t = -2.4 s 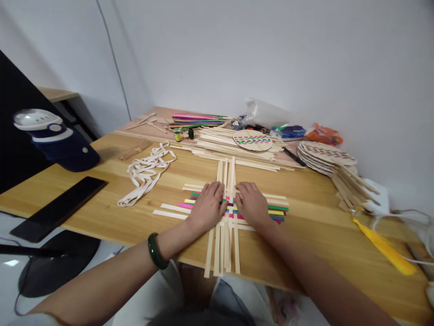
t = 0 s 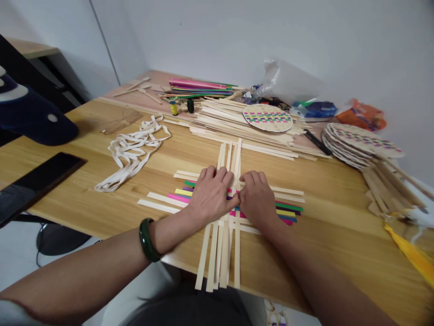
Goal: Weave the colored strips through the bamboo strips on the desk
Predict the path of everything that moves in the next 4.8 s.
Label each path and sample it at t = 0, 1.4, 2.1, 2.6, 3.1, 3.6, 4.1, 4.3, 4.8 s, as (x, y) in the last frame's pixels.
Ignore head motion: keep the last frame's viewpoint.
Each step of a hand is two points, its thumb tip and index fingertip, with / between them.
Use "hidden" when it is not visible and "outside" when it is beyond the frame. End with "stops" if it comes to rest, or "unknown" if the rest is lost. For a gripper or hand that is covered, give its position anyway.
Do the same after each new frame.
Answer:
weave of bamboo and colored strips: (231, 203) (234, 204) (238, 207) (240, 198) stops
left hand: (237, 193)/(231, 182) (228, 195)/(227, 179) (226, 183)/(229, 164) (237, 182)/(243, 176) (239, 186)/(241, 181) (240, 186)/(241, 181) (240, 186)/(241, 181) (237, 183)/(242, 178) (233, 185)/(238, 176)
right hand: (246, 189)/(238, 185) (251, 187)/(246, 186) (258, 184)/(249, 183) (257, 180)/(251, 182) (257, 183)/(249, 182) (257, 185)/(249, 183) (256, 185)/(250, 183) stops

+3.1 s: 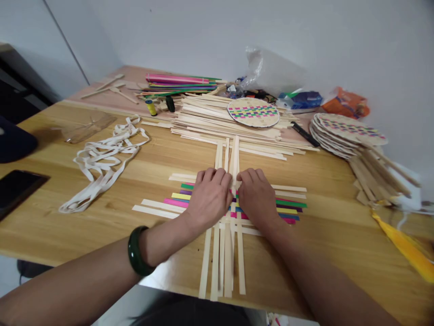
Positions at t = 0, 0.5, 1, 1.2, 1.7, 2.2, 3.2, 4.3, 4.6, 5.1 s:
weave of bamboo and colored strips: (230, 202) (230, 203) (229, 204) (230, 204) (227, 203) (227, 203) (226, 204) (226, 205) (226, 204) (221, 213)
left hand: (227, 189)/(229, 184) (228, 189)/(229, 183) (228, 189)/(229, 183) (224, 186)/(229, 180) (219, 189)/(224, 179) (231, 223)/(231, 181) (240, 215)/(231, 183) (242, 217)/(231, 184) (227, 183)/(224, 173) (212, 172)/(210, 169)

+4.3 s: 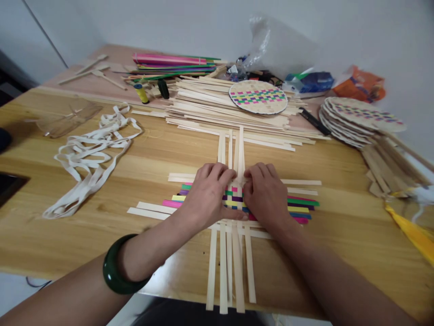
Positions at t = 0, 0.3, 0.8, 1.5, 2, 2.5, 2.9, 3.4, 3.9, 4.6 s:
weave of bamboo and colored strips: (232, 202) (231, 202) (227, 213) (224, 220) (222, 229) (224, 226) (227, 205) stops
left hand: (249, 216)/(236, 179) (234, 180)/(229, 168) (216, 167)/(213, 163) (222, 177)/(211, 177) (224, 183)/(210, 183) (223, 182)/(211, 182) (227, 189)/(231, 173) (215, 235)/(240, 184) (219, 232)/(241, 185) (212, 232)/(241, 187)
right hand: (253, 180)/(246, 180) (253, 183)/(251, 181) (251, 184)/(248, 183) (250, 187)/(248, 191) (244, 197)/(250, 206) (248, 195)/(250, 202) (246, 182)/(244, 180) (252, 237)/(235, 194) (252, 230)/(234, 193) (254, 227)/(236, 194)

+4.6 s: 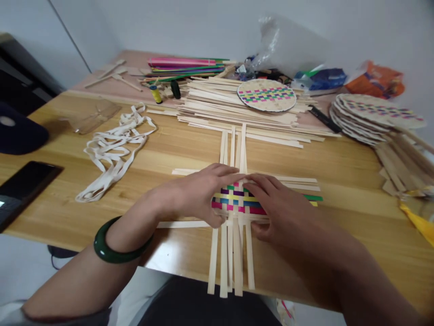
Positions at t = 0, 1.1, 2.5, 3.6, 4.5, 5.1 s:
weave of bamboo and colored strips: (232, 198) (233, 195) (228, 196) (217, 221) (215, 222) (212, 218)
left hand: (220, 221)/(247, 180) (215, 218)/(239, 183) (237, 235)/(231, 185) (241, 261)/(228, 198) (241, 254)/(229, 199) (192, 209)/(208, 191)
right hand: (260, 218)/(242, 187) (259, 216)/(243, 187) (250, 221)/(236, 187) (250, 167)/(246, 155) (251, 130)/(252, 127) (226, 210)/(225, 193)

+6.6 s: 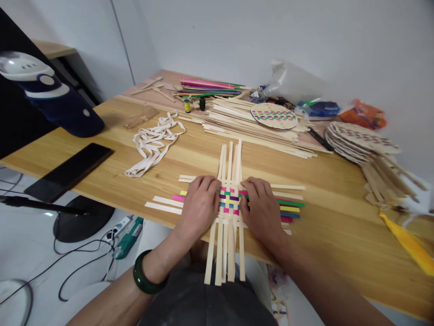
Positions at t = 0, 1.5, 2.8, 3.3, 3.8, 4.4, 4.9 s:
left hand: (217, 191)/(222, 185) (232, 189)/(234, 183) (232, 188)/(234, 183) (230, 188)/(234, 183) (233, 186)/(233, 181) stops

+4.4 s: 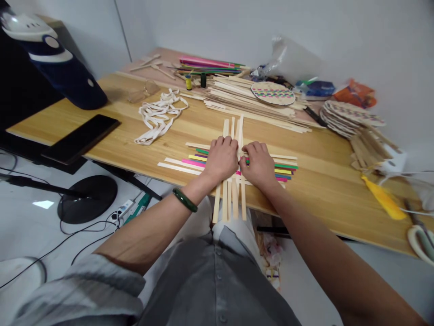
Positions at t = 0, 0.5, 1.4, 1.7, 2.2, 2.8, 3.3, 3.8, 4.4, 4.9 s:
left hand: (237, 153)/(235, 149) (236, 153)/(236, 150) (236, 152)/(236, 149) (236, 152)/(235, 150) (235, 152)/(236, 150) (233, 152)/(235, 150) (233, 153)/(235, 150) (232, 151)/(236, 149) (229, 179)/(226, 154) (217, 181)/(224, 157)
right hand: (244, 157)/(241, 153) (244, 157)/(241, 153) (244, 157)/(241, 153) (245, 157)/(241, 154) (245, 156)/(241, 153) (247, 156)/(243, 154) (247, 156)/(243, 154) (248, 157)/(243, 154) (251, 161)/(246, 155) (245, 184)/(242, 169)

